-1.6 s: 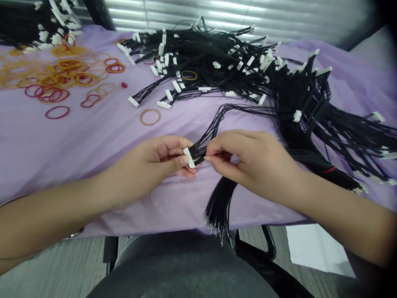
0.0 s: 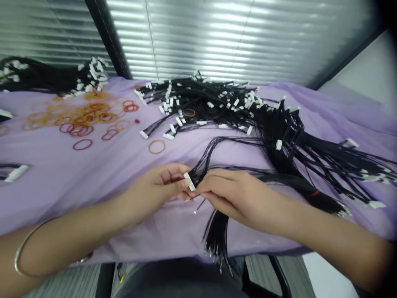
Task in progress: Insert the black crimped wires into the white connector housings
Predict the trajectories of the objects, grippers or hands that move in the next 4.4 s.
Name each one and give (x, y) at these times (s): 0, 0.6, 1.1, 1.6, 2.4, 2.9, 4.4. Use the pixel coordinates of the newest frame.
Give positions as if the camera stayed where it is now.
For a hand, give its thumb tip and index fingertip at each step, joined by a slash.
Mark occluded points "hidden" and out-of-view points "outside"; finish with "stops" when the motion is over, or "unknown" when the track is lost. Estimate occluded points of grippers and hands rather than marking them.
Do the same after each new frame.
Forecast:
black wire harness with white connectors: (210, 149) (209, 151) (211, 152) (211, 153) (211, 154) (206, 151) (201, 178)
black crimped wire: (200, 195) (208, 180) (205, 181) (203, 183) (200, 185) hidden hidden
black crimped wire: hidden hidden hidden hidden hidden (205, 215) (209, 175)
left hand: (197, 183)/(197, 181) (197, 183)/(199, 182) (196, 185)/(200, 182) (196, 185)/(201, 181) (195, 187)/(200, 186) (189, 174)/(195, 164) (195, 178)/(189, 181)
right hand: (206, 195)/(202, 198) (215, 182)/(217, 187) (210, 181)/(211, 185) (207, 181)/(208, 183) (201, 184)/(201, 186) (213, 211)/(214, 213) (214, 184)/(216, 187)

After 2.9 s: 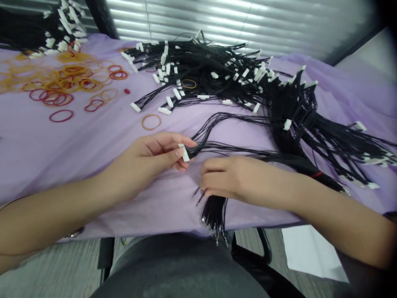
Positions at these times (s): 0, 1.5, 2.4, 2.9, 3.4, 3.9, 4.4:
black wire harness with white connectors: (208, 126) (201, 156) (198, 159) stops
black crimped wire: (203, 195) (210, 153) (207, 155) (206, 155) (206, 155) (206, 154) (202, 157)
left hand: (188, 151)/(195, 141) (194, 156)/(187, 160) (191, 156)/(191, 156) (192, 157)/(196, 159) (187, 159)/(197, 155) (188, 159)/(198, 157) (193, 161)/(200, 159)
right hand: (212, 191)/(212, 193) (215, 163)/(218, 166) (210, 157)/(217, 163) (210, 155)/(218, 163) (210, 156)/(216, 164) (211, 156)/(215, 165) (203, 160)/(209, 167)

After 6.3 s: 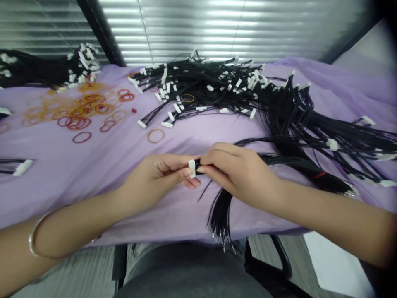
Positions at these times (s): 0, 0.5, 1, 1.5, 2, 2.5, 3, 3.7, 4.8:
black wire harness with white connectors: (198, 166) (204, 162) (200, 166) (199, 169) (196, 169) (203, 169) (206, 165) (197, 165) (200, 164)
black crimped wire: hidden (209, 191) (206, 168) (204, 165) (200, 165) hidden hidden hidden hidden
black crimped wire: hidden hidden hidden hidden hidden hidden (219, 203) (200, 175) (204, 167)
left hand: (198, 175)/(209, 171) (191, 163)/(193, 163) (192, 167)/(196, 166) (195, 171)/(197, 166) (197, 172)/(201, 168) (195, 172)/(203, 163) (194, 168)/(200, 163) (193, 167)/(200, 164) (193, 168)/(197, 166)
right hand: (205, 170)/(206, 172) (215, 186)/(215, 191) (212, 171)/(210, 171) (206, 167)/(207, 168) (204, 168)/(206, 172) (211, 192)/(204, 190) (219, 201)/(227, 206) (205, 177)/(207, 182) (210, 174)/(214, 178)

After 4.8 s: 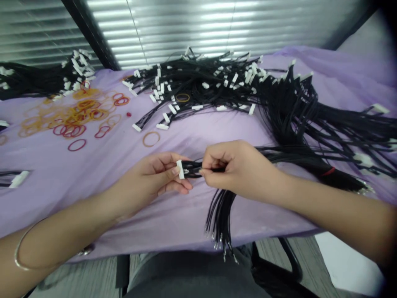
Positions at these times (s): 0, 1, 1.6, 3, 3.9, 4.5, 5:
right hand: (207, 178)/(212, 182) (207, 178)/(211, 181) (207, 179)/(214, 183) (206, 177)/(204, 181) (194, 176)/(199, 183) (212, 206)/(214, 211) (203, 176)/(205, 187)

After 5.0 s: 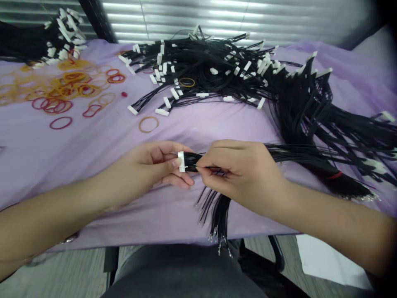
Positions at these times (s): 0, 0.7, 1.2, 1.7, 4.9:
black wire harness with white connectors: (194, 161) (226, 128) outside (306, 110) hidden
left hand: (190, 163)/(197, 159) (197, 170)/(207, 137) (233, 283)/(246, 190) outside/(246, 198) unknown
right hand: (204, 167)/(205, 179) (218, 140)/(216, 134) outside/(392, 4) (299, 78)/(298, 80) (225, 116)/(219, 103)

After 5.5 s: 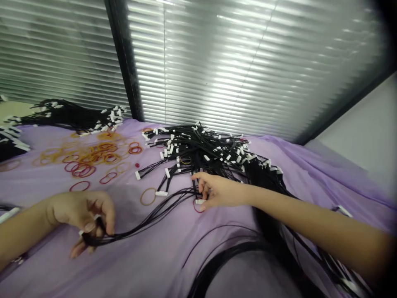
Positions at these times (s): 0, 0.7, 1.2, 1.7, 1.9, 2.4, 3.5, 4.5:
black wire harness with white connectors: (155, 215) (169, 211) (187, 205) (201, 216) (214, 223) (211, 225) (222, 224) (231, 223)
left hand: (88, 230)/(108, 232) (111, 217)/(124, 214) (137, 217)/(146, 207) (176, 227)/(185, 216) (176, 246)/(186, 236) (175, 250)/(180, 240) (173, 248)/(185, 229) (180, 253)/(181, 236)
right hand: (199, 210)/(191, 183) (215, 206)/(213, 201) (270, 223)/(263, 192) (216, 239)/(212, 217) (196, 290)/(195, 287) (199, 294)/(202, 290) (195, 277)/(189, 271) (203, 254)/(208, 263)

